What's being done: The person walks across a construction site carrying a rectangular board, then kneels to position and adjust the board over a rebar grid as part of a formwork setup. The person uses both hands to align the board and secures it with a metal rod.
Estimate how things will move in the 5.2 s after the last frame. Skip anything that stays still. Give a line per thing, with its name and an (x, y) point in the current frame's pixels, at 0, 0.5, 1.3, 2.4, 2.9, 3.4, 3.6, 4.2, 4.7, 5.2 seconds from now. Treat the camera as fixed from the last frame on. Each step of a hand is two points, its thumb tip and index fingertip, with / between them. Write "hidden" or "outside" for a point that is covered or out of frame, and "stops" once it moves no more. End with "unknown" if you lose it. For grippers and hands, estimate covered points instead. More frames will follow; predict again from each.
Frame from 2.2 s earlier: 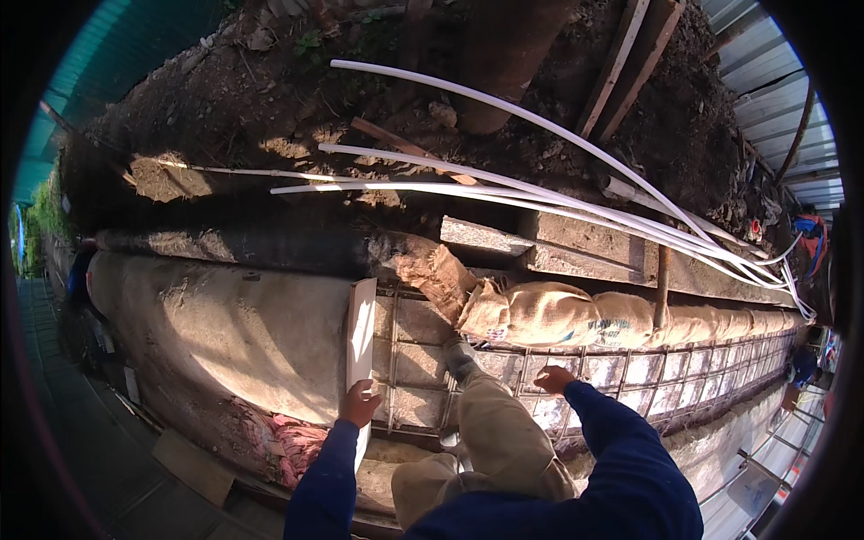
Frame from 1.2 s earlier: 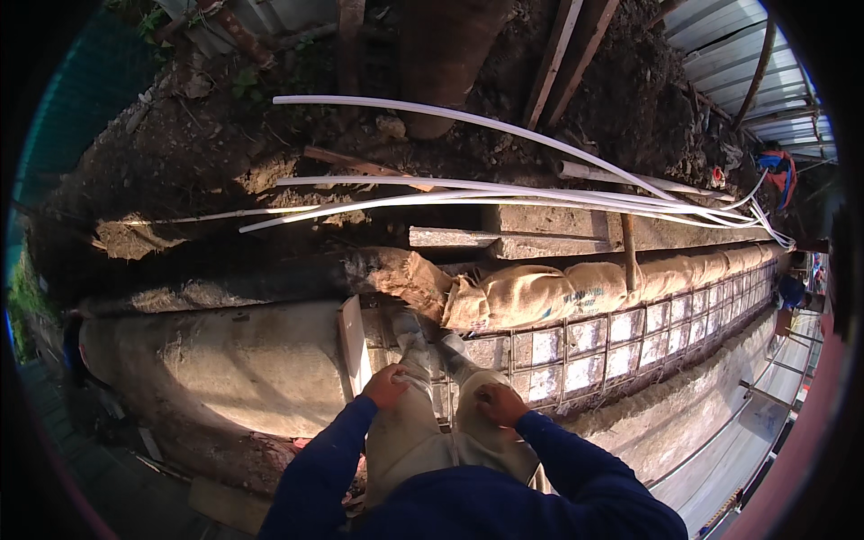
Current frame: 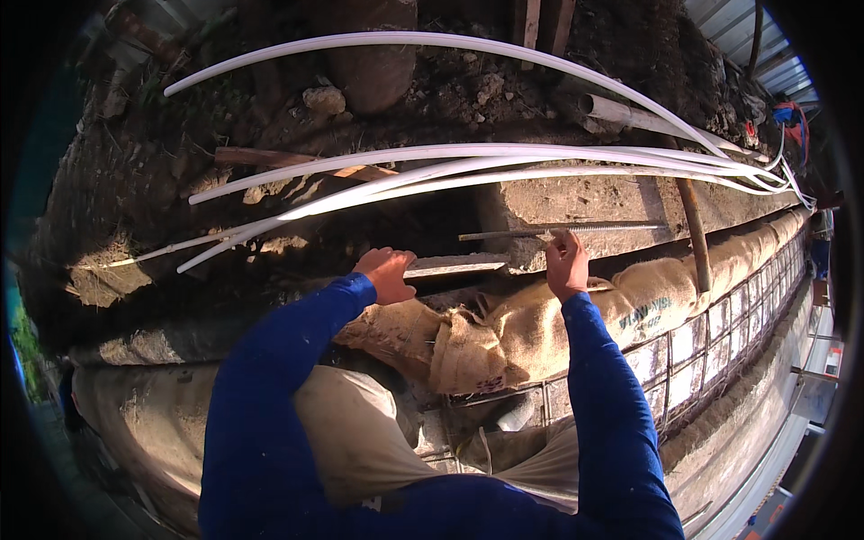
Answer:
steel rebar rod: (564, 231) (563, 230) (569, 243) (593, 267) (585, 319) (497, 332) (497, 328) (498, 317) (463, 220) (448, 202)
right hand: (552, 246)/(554, 234) (534, 244)/(539, 225) (528, 238)/(535, 239) (561, 264)/(570, 264) (573, 397)/(581, 375) (534, 416)/(531, 380) (525, 403)/(525, 367) (526, 399)/(523, 365) (486, 276)/(485, 250) (461, 233)/(464, 212)

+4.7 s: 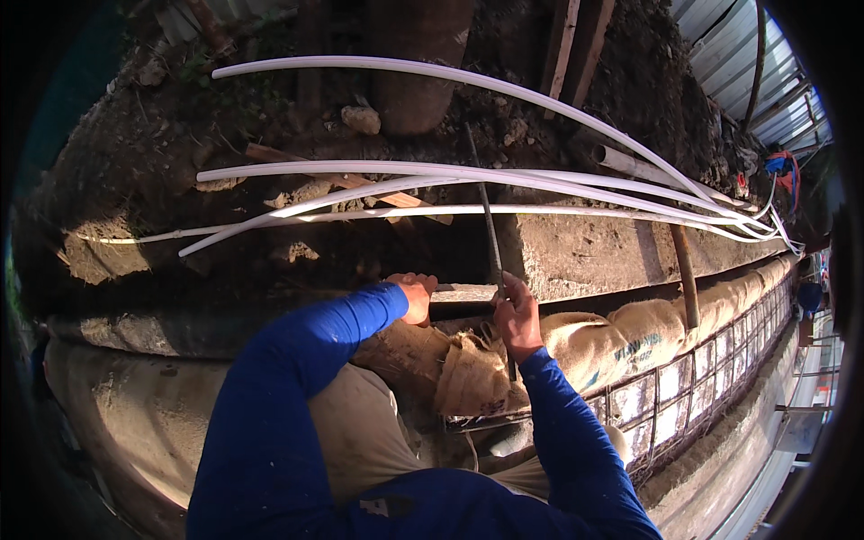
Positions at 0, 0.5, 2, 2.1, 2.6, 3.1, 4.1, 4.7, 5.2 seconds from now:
speckled rectangular board: (452, 292) (453, 293) (448, 294) (448, 292) (440, 301) (445, 294) (440, 304) stops
steel rebar rod: (491, 243) (476, 229) (469, 216) (467, 215) (457, 216) (460, 214) (450, 211) (443, 215) (450, 212)
left hand: (420, 317)/(423, 288) (419, 321)/(423, 291) (416, 322)/(422, 292) (417, 322)/(423, 292) (411, 334)/(422, 303) (414, 327)/(421, 297) (413, 334)/(420, 305) (414, 335)/(421, 309) (428, 317)/(427, 304)
right hand: (500, 301)/(499, 277) (479, 260)/(481, 242) (468, 233)/(463, 225) (468, 230)/(460, 226) (456, 223)/(449, 225) (460, 233)/(449, 242) (450, 229)/(440, 236) (440, 233)/(430, 242) (441, 241)/(445, 245)

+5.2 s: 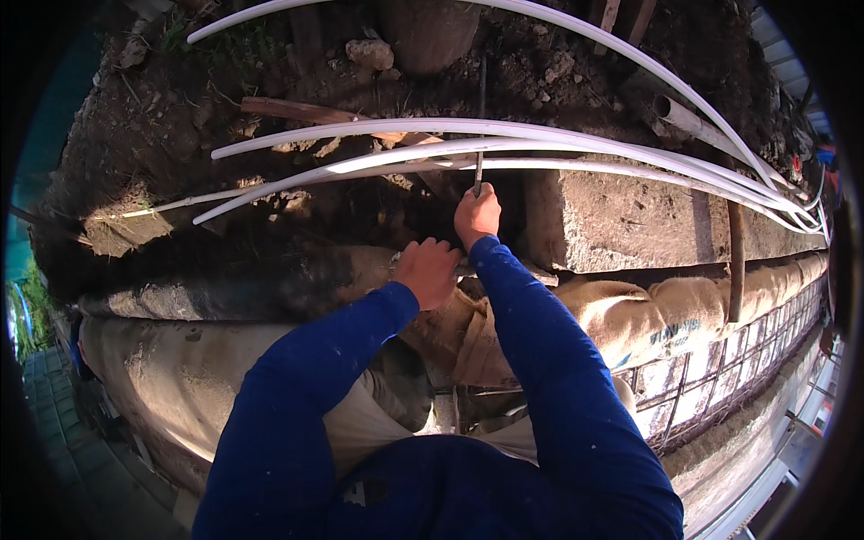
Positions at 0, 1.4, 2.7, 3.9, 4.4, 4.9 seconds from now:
speckled rectangular board: (466, 270) (462, 259) (477, 271) (477, 263) (481, 265) (485, 266)
left hand: (451, 278)/(451, 262) (439, 270)/(432, 260) (466, 240)/(450, 250) (479, 225)/(461, 223) (480, 247)/(457, 227) (482, 241)/(458, 222)
right hand: (469, 188)/(474, 193) (521, 264)/(511, 272) (532, 269)/(514, 286) (539, 260)/(517, 279) (533, 262)/(519, 288) (543, 275)/(539, 287)

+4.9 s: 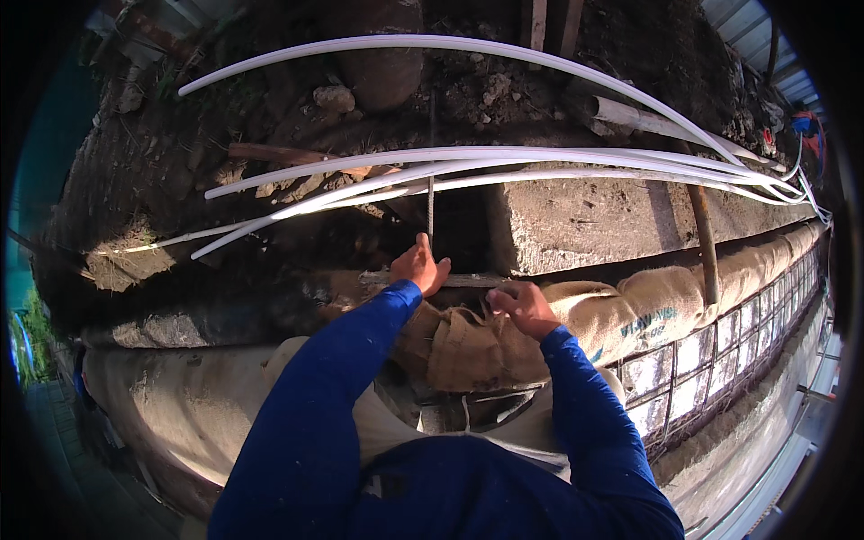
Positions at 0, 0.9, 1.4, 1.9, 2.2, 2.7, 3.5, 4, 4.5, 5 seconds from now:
short reddish wooden plank: (308, 159) (308, 159) (308, 159) (305, 163) (319, 167) (279, 149) (292, 127) (299, 138) stops
small dark wood scrap: hidden hidden hidden hidden hidden hidden hidden (390, 222) (355, 217) (382, 224)
left hand: (445, 259)/(423, 243) (350, 242)/(364, 243) (384, 253)/(394, 254) (313, 153)/(307, 155) (318, 152)/(310, 156) (274, 145)/(265, 136) (294, 144)/(293, 139) (386, 227)/(378, 221) (369, 202)/(365, 187) (384, 208)/(382, 196)
right hand: (499, 284)/(500, 296) (557, 234)/(561, 222) (564, 232)/(565, 220) (572, 236)/(572, 224) (573, 239)/(574, 227) (568, 237)/(570, 225) (566, 234)/(568, 222) (567, 236)/(570, 224) (562, 231)/(564, 218) (567, 238)/(570, 225)

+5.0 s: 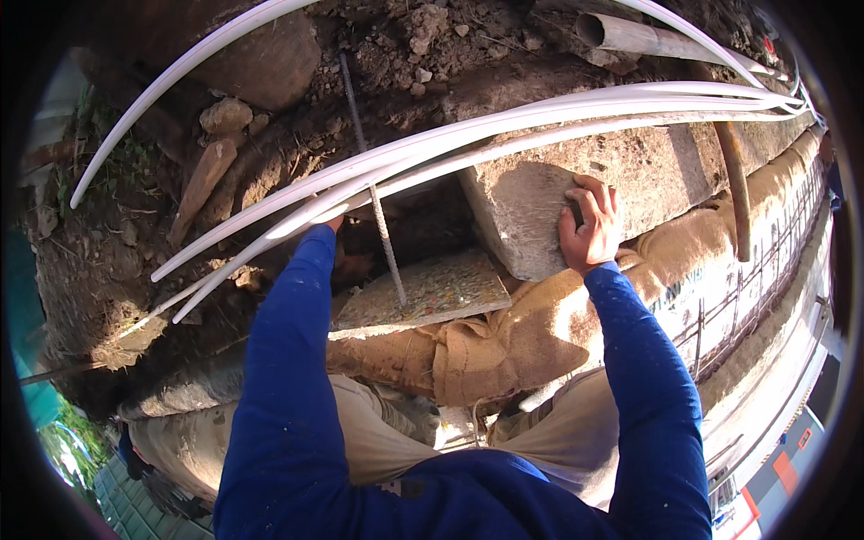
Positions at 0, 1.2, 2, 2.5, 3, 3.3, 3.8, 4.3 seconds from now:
small dark wood scrap: (346, 216) (350, 210) (359, 220) (358, 222) (357, 219) (361, 225) (361, 225) hidden
left hand: (341, 199)/(335, 185) (342, 193)/(329, 184) (344, 206)/(334, 202) (358, 202)/(349, 192) (343, 221)/(335, 221) (336, 260)/(328, 259) (345, 257)/(339, 247) (360, 224)/(351, 214)

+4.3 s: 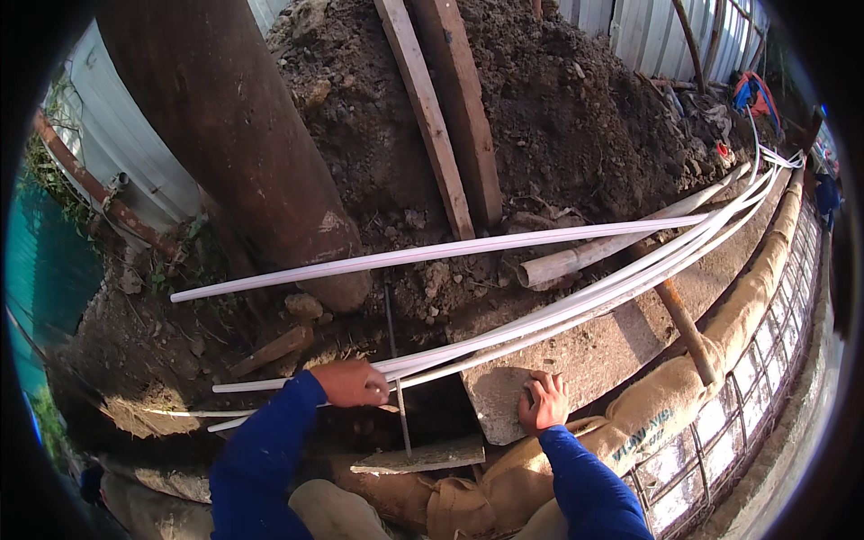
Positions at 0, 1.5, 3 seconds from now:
long pale wooden beam: (429, 115) (346, 295) (391, 385)
left hand: (386, 399)/(382, 393) (314, 303)/(308, 254) (453, 438)/(447, 420)

